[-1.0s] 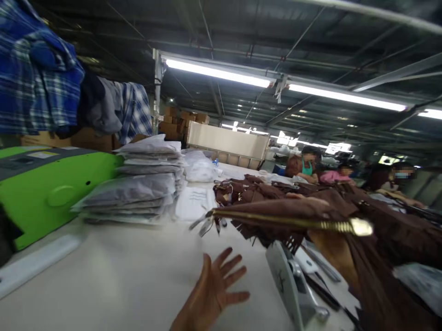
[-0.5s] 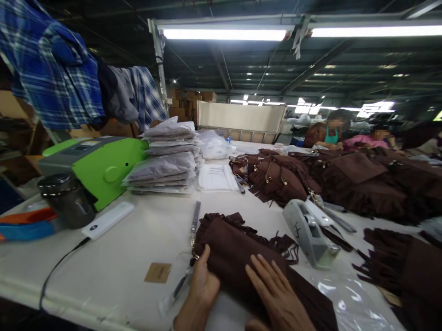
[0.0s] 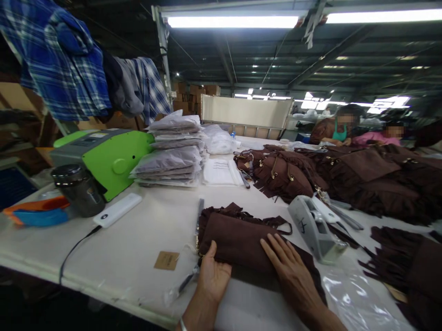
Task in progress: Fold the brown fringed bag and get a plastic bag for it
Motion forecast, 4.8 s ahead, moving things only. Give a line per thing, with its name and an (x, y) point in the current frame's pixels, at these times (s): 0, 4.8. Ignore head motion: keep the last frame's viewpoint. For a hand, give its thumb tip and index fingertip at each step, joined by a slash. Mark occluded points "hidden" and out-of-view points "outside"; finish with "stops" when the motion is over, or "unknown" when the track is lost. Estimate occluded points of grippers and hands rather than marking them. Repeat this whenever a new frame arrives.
brown fringed bag: (249, 246) (268, 258)
left hand: (217, 240)/(219, 233) (250, 235)/(255, 231)
right hand: (281, 262)/(260, 240) (214, 315)/(207, 298)

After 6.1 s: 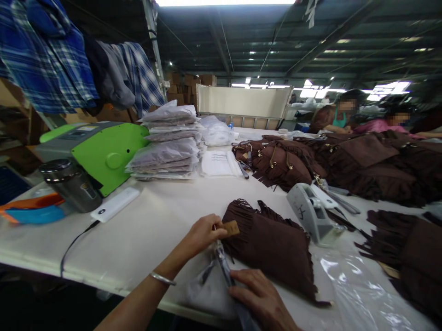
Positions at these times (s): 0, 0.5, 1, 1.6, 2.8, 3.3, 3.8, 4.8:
brown fringed bag: (268, 248) (268, 246) (268, 242) (258, 238) (243, 225) (246, 226) (239, 228) (244, 235)
left hand: (224, 233)/(220, 234) (207, 210)/(204, 217) (223, 209)/(221, 210) (220, 207)/(215, 214) (255, 238)/(272, 227) (253, 240)/(274, 225) (256, 245)/(261, 224) (192, 208)/(192, 198)
right hand: (242, 303)/(232, 293) (185, 321)/(196, 291) (243, 280)/(238, 286) (290, 255)/(293, 237) (269, 258)/(265, 257) unknown

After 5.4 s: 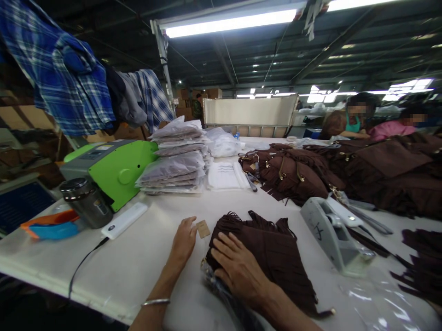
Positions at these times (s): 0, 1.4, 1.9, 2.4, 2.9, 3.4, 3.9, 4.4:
brown fringed bag: (257, 259) (261, 260) (256, 262) (258, 257) (249, 244) (248, 226) (251, 243) (252, 252)
left hand: (196, 226)/(198, 219) (212, 237)/(212, 231) (216, 248)/(214, 241) (217, 220)/(219, 238) unknown
right hand: (220, 268)/(214, 250) (231, 236)/(232, 238) (293, 256)/(296, 239) (291, 227)/(290, 245) (279, 223)/(272, 233) (268, 215)/(256, 224) unknown

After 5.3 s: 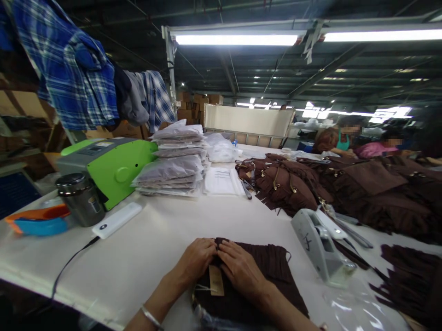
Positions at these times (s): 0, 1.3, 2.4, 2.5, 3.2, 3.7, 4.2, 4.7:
left hand: (213, 255)/(218, 257) (220, 266)/(224, 267) (270, 278)/(276, 265) (272, 276)/(276, 269) (232, 257)/(244, 261) (258, 305)/(275, 311) (258, 277)/(276, 274) (268, 300)/(280, 289)
right hand: (224, 263)/(216, 253) (226, 249)/(219, 247) (289, 251)/(286, 246) (288, 253)/(285, 246) (288, 280)/(278, 272) (276, 281)/(268, 284) (291, 276)/(280, 275) (281, 277)/(278, 286)

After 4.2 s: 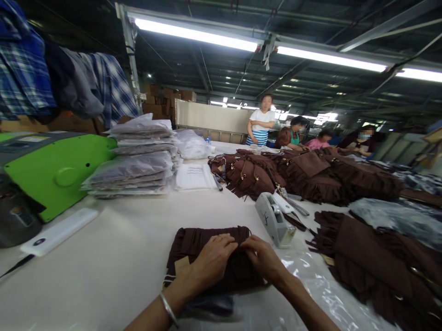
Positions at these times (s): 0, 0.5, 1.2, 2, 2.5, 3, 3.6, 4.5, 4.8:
brown fringed bag: (214, 259) (212, 260) (215, 262) (216, 233) hidden hidden hidden hidden hidden
translucent plastic bag: (195, 175) (195, 175) (195, 175) (195, 175) (195, 175) (192, 175) (191, 174) (189, 180) (189, 182)
left hand: (223, 255)/(238, 249) (231, 272)/(242, 260) (192, 270)/(191, 243) (190, 227)/(192, 208) (193, 191)/(197, 188) (191, 185)/(195, 187) (193, 184)/(194, 184) (194, 199)/(190, 197) (184, 197)/(190, 200)
right hand: (250, 248)/(241, 249) (243, 251)/(241, 259) (243, 265)/(242, 241) unknown

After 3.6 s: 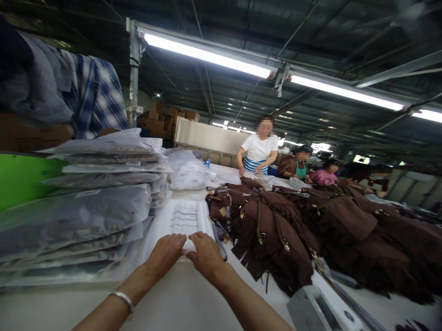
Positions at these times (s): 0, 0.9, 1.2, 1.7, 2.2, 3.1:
translucent plastic bag: (181, 228) (174, 249) (172, 258) (158, 314) (166, 322) (224, 299)
left hand: (181, 246)/(183, 246) (176, 294)/(171, 287) (157, 297)/(168, 300) outside outside (150, 268)/(148, 273)
right hand: (188, 252)/(188, 240) (201, 285)/(195, 282) (200, 313)/(200, 311) outside outside (310, 311)/(314, 306)

